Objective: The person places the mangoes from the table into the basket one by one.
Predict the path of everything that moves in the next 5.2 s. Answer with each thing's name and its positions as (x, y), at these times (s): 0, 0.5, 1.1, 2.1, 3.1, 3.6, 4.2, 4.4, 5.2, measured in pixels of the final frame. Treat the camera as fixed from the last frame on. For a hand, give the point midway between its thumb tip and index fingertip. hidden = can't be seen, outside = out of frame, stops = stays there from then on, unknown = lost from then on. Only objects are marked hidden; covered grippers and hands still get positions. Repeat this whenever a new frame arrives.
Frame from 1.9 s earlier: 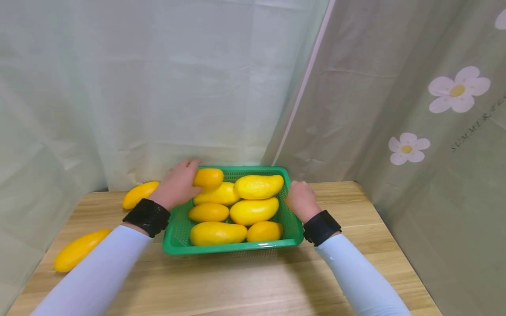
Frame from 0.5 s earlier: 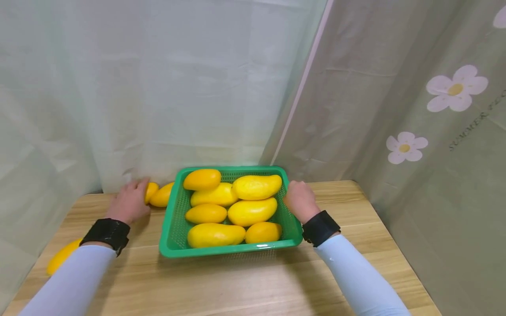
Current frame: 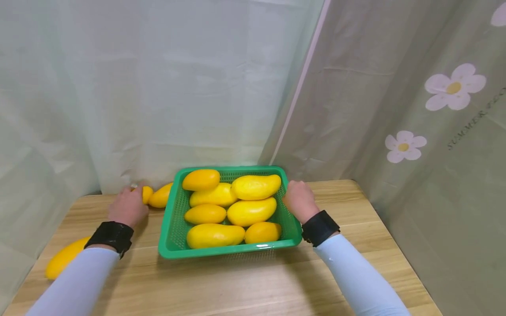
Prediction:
yellow mango: (137, 197) (125, 205) (123, 213) (165, 183) (212, 193) (220, 199) stops
left hand: (133, 198) (121, 209) (118, 214) (160, 180) (208, 192) (216, 200) (215, 199) (214, 199) (159, 166)

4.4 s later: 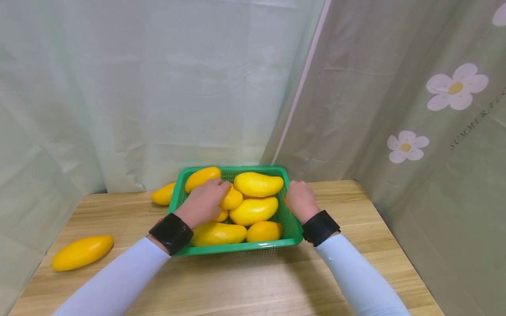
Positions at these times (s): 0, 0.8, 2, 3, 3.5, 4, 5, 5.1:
yellow mango: (165, 194) (165, 194) hidden (161, 201) (151, 188) (188, 184) (240, 204) (243, 206)
left hand: (216, 198) (162, 165) (170, 186) (155, 205) (142, 190) (181, 182) (234, 201) (237, 203)

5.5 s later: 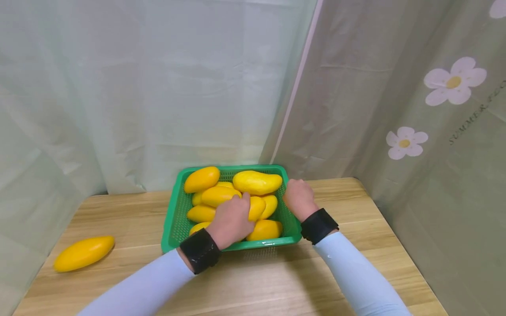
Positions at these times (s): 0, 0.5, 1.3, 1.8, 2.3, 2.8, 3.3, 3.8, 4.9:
long yellow mango: (84, 253) (84, 253) (84, 253) (84, 253) (84, 253) (84, 253) (85, 251) (87, 253) (125, 219)
left hand: (241, 210) (245, 215) (187, 194) (128, 209) (107, 229) (102, 236) (97, 242) (91, 249) (129, 209)

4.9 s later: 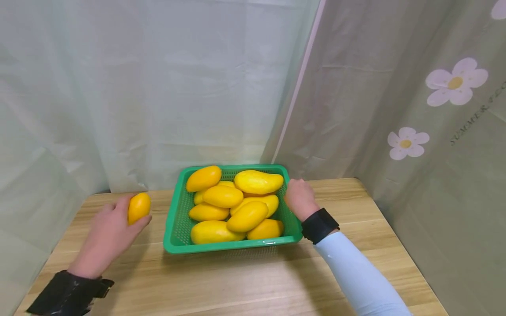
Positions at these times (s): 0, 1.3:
long yellow mango: (129, 216) (201, 210)
left hand: (132, 208) (202, 206)

